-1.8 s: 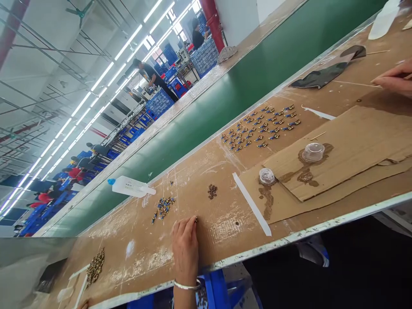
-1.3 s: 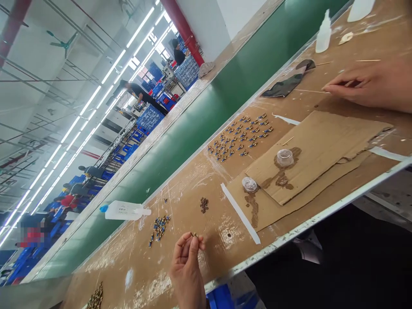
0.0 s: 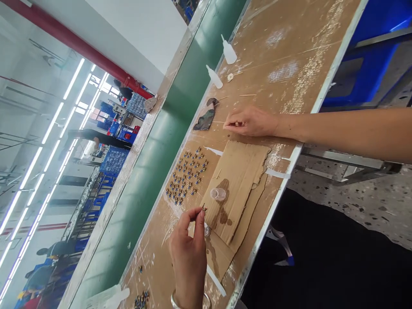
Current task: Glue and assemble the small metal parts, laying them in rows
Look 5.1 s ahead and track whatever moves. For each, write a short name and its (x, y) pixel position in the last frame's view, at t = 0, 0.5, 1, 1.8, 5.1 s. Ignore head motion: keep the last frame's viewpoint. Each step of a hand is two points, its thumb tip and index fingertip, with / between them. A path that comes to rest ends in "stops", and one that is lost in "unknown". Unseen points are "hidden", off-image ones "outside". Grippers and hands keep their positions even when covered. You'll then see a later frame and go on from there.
thin wooden toothpick: (218, 122) (222, 116) (224, 115) (225, 115) hidden
left hand: (201, 213)/(202, 212) (211, 196)/(209, 198) (212, 193)/(212, 197) (213, 193)/(213, 195) unknown

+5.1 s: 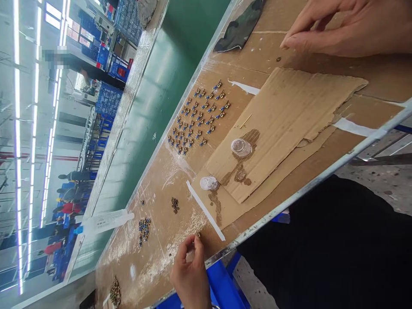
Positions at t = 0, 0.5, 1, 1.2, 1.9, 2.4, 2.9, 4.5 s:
small blue and gold metal part: hidden hidden (238, 264) (251, 272) (265, 286) (267, 292) (268, 300) (180, 213)

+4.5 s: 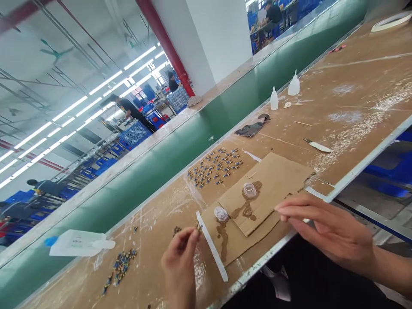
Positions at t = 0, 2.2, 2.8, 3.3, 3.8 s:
tiny dark metal ring: (149, 306) (149, 306) hidden hidden outside

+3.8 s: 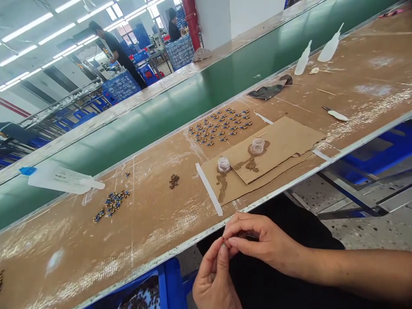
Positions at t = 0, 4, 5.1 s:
left hand: (229, 245)/(219, 241) outside outside

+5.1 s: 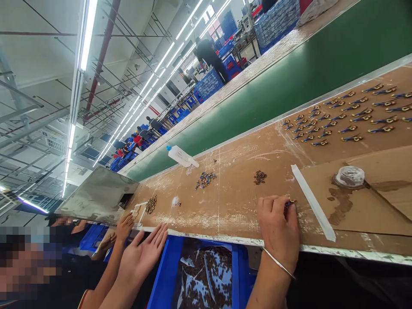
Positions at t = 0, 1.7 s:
left hand: (142, 228)/(166, 235) (294, 200)/(293, 197)

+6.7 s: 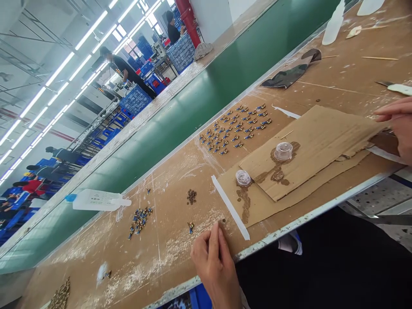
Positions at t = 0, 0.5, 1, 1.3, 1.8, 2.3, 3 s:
small blue and gold metal part: (191, 227) (190, 227) (192, 222) (223, 197) (270, 149) (286, 135) (294, 133)
thin wooden toothpick: hidden hidden (372, 109) (381, 100) (392, 91) (384, 91) (391, 89)
left hand: (219, 237)/(216, 224) (192, 232)/(188, 226) (192, 229)/(187, 223) (222, 203)/(216, 200) (267, 151)/(258, 154) (288, 134)/(274, 140) (293, 133)/(283, 140)

